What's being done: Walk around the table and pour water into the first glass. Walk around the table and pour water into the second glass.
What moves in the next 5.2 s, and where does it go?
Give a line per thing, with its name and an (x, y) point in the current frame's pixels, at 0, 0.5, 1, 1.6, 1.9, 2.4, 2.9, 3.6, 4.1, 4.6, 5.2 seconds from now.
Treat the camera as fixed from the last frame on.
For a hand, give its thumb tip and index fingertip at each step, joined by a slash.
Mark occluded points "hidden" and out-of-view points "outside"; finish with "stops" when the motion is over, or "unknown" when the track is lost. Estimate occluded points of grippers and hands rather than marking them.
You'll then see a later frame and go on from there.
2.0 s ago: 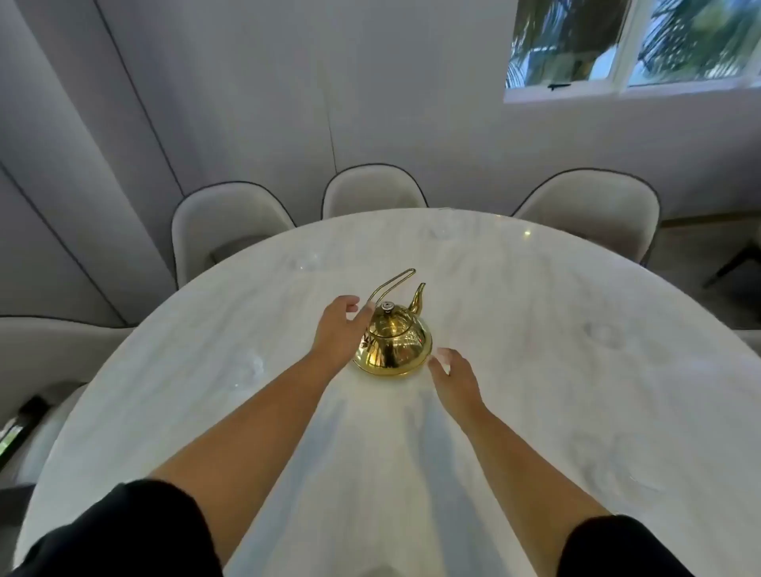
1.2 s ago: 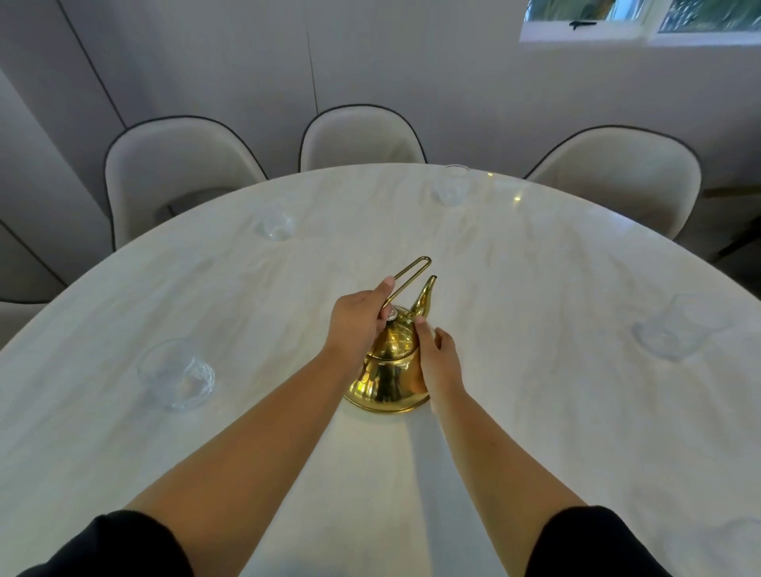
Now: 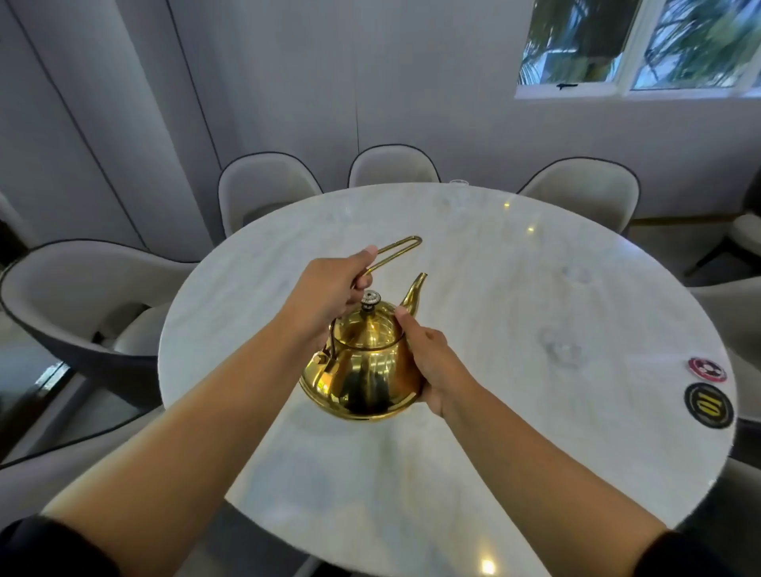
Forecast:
golden kettle: (364, 357) (324, 448) (330, 450) (336, 448) (339, 442) (339, 442) (337, 444) (339, 443) (339, 443) (346, 466) (371, 509)
left hand: (377, 242)/(365, 286) (355, 335)/(332, 379) (370, 343)/(362, 377) (379, 340)/(382, 367) (381, 336)/(393, 364) (381, 333)/(397, 360) (381, 335)/(396, 359) (385, 333)/(401, 358) (382, 332)/(399, 357) (361, 367)/(371, 396) (392, 399)/(382, 453)
right hand: (390, 306)/(400, 330) (360, 392)/(368, 408) (373, 405)/(360, 427) (382, 405)/(362, 433) (385, 401)/(364, 432) (382, 401)/(363, 437) (380, 403)/(357, 439) (382, 400)/(359, 439) (382, 400)/(358, 437) (381, 412)/(381, 432) (407, 439)/(421, 436)

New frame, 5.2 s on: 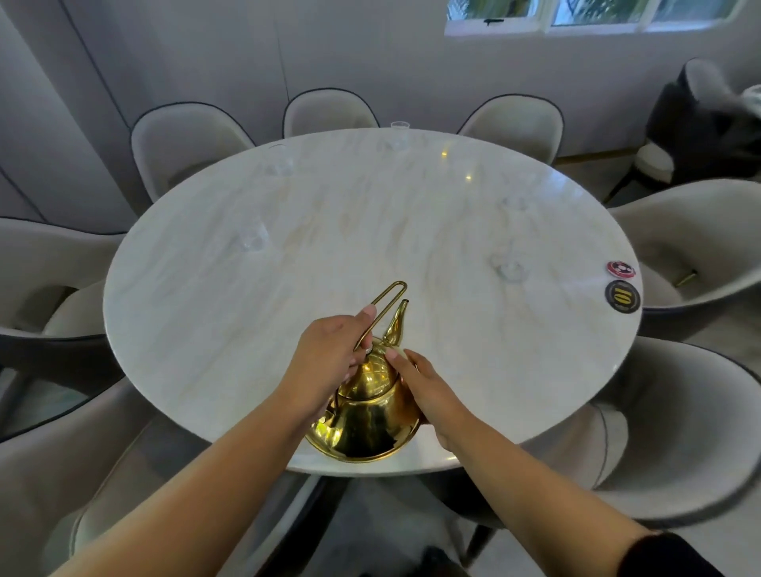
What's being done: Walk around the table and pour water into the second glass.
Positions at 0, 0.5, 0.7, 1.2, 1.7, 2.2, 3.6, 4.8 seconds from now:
golden kettle: (365, 402) (525, 412) (618, 414) (678, 354) (646, 319) (637, 305) (593, 270) (596, 266)
left hand: (373, 303)/(371, 349) (561, 305)/(564, 355) (657, 304)/(667, 352) (716, 258)/(729, 296) (655, 231)/(677, 262) (636, 221)/(663, 245) (582, 187)/(590, 201) (582, 185)/(598, 194)
right hand: (386, 348)/(396, 351) (539, 353)/(526, 355) (636, 350)/(588, 351) (677, 300)/(633, 311) (626, 279)/(596, 291) (598, 273)/(569, 290) (573, 242)/(559, 280) (579, 237)/(561, 280)

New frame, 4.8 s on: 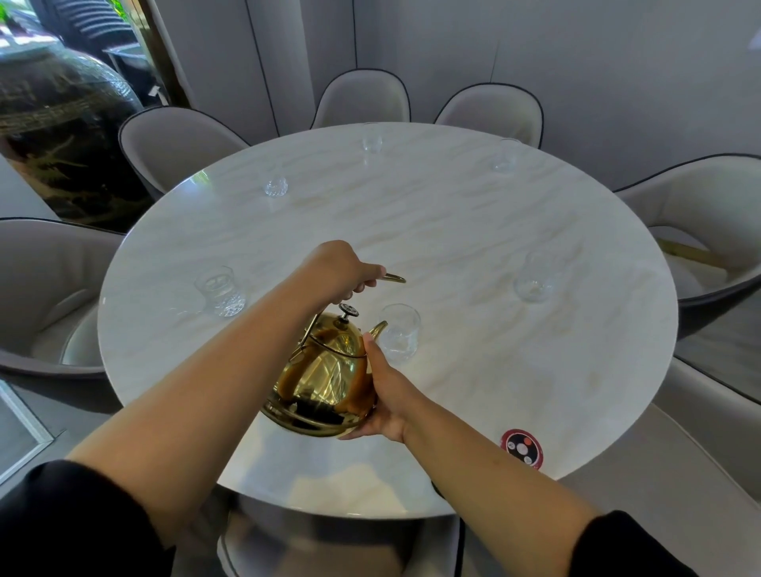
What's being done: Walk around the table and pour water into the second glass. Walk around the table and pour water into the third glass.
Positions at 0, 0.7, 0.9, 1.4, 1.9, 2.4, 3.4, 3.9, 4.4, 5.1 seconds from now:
golden kettle: (322, 372) (324, 370) (324, 370) (325, 377) (341, 405) (350, 480) outside outside outside outside
left hand: (384, 271)/(372, 290) (389, 268)/(376, 288) (388, 268)/(375, 287) (383, 271)/(372, 293) (367, 298)/(366, 327) (386, 369)/(361, 422) outside outside outside outside
right hand: (363, 334)/(345, 371) (364, 333)/(344, 369) (365, 333)/(343, 370) (365, 336)/(346, 372) (368, 352)/(364, 369) (388, 406)/(393, 398) outside outside outside outside

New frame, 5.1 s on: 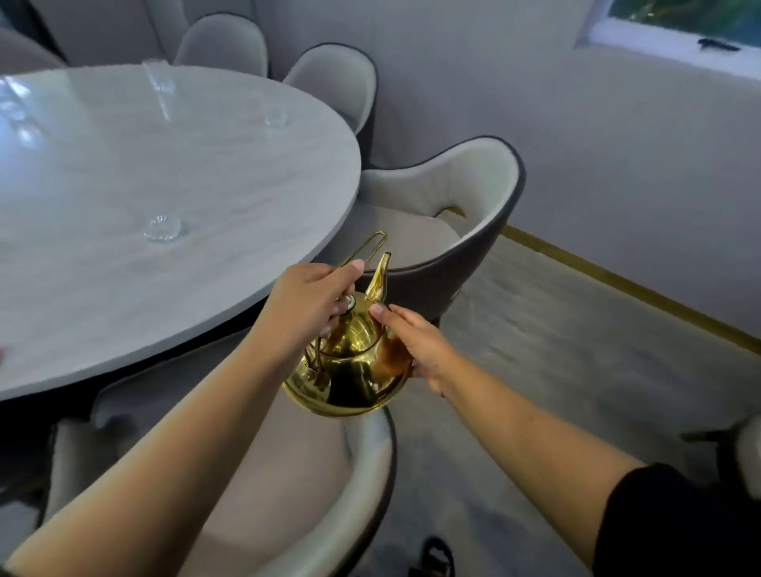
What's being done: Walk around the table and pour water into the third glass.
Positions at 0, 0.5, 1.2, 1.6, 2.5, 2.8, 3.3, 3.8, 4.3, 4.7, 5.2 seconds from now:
golden kettle: (348, 356) (382, 298) (300, 228) (261, 217) (171, 219) (166, 218) (162, 218) stops
left hand: (361, 258)/(352, 297) (380, 214)/(386, 242) (269, 154)/(285, 174) (215, 142)/(231, 170) (126, 126)/(122, 153) (121, 124)/(121, 152) (119, 127)/(112, 153) (115, 129)/(113, 148) (113, 126)/(107, 150) stops
right hand: (373, 307)/(385, 308) (380, 256)/(372, 265) (282, 200)/(272, 224) (233, 192)/(225, 226) (152, 191)/(163, 237) (150, 191)/(161, 236) (149, 188)/(162, 234) (147, 183)/(162, 227) (147, 183)/(162, 224) (147, 183)/(160, 229) (146, 180)/(160, 233)

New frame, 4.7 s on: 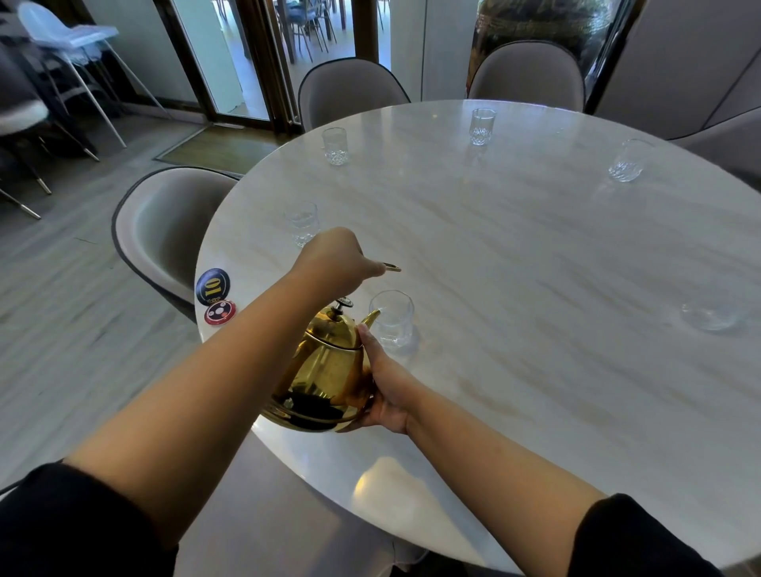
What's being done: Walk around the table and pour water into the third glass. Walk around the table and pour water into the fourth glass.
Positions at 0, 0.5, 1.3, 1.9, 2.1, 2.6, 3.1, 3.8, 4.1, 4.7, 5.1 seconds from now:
golden kettle: (319, 368) (320, 366) (335, 386) (393, 464) (436, 532) outside outside hidden outside outside outside
left hand: (383, 262)/(358, 275) (387, 259)/(360, 271) (377, 276)/(362, 291) (426, 375)/(410, 417) (482, 448)/(465, 501) outside unknown
right hand: (360, 325)/(335, 363) (360, 323)/(338, 362) (367, 337)/(356, 367) (417, 400)/(424, 381) (462, 463)/(470, 425) outside outside unknown

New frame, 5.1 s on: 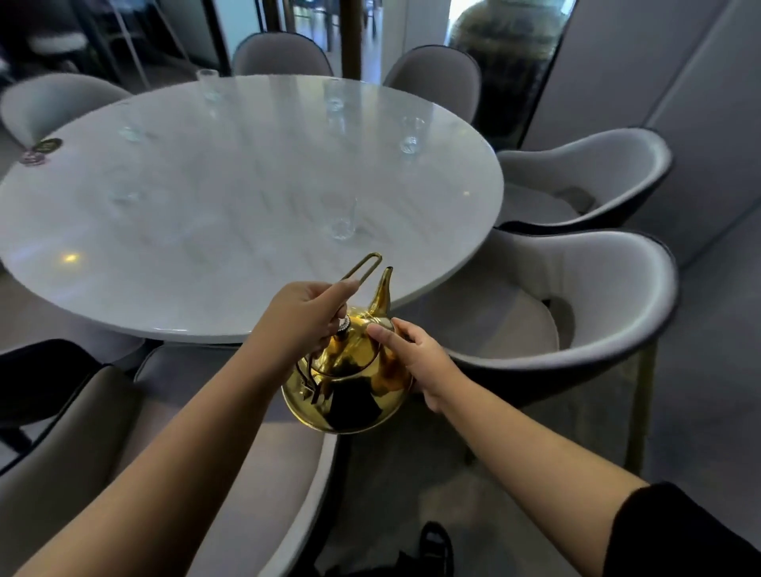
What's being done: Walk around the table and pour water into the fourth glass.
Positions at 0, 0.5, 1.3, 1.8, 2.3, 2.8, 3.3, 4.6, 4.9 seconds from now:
golden kettle: (347, 372) (355, 308) (310, 232) (311, 220) stops
left hand: (358, 277)/(344, 319) (349, 217)/(347, 249) (330, 150)/(320, 172) (336, 140)/(325, 157) stops
right hand: (367, 329)/(383, 320) (357, 270)/(360, 275) (321, 196)/(316, 232) (327, 197)/(317, 224) (329, 193)/(316, 226) (329, 191)/(318, 223) stops

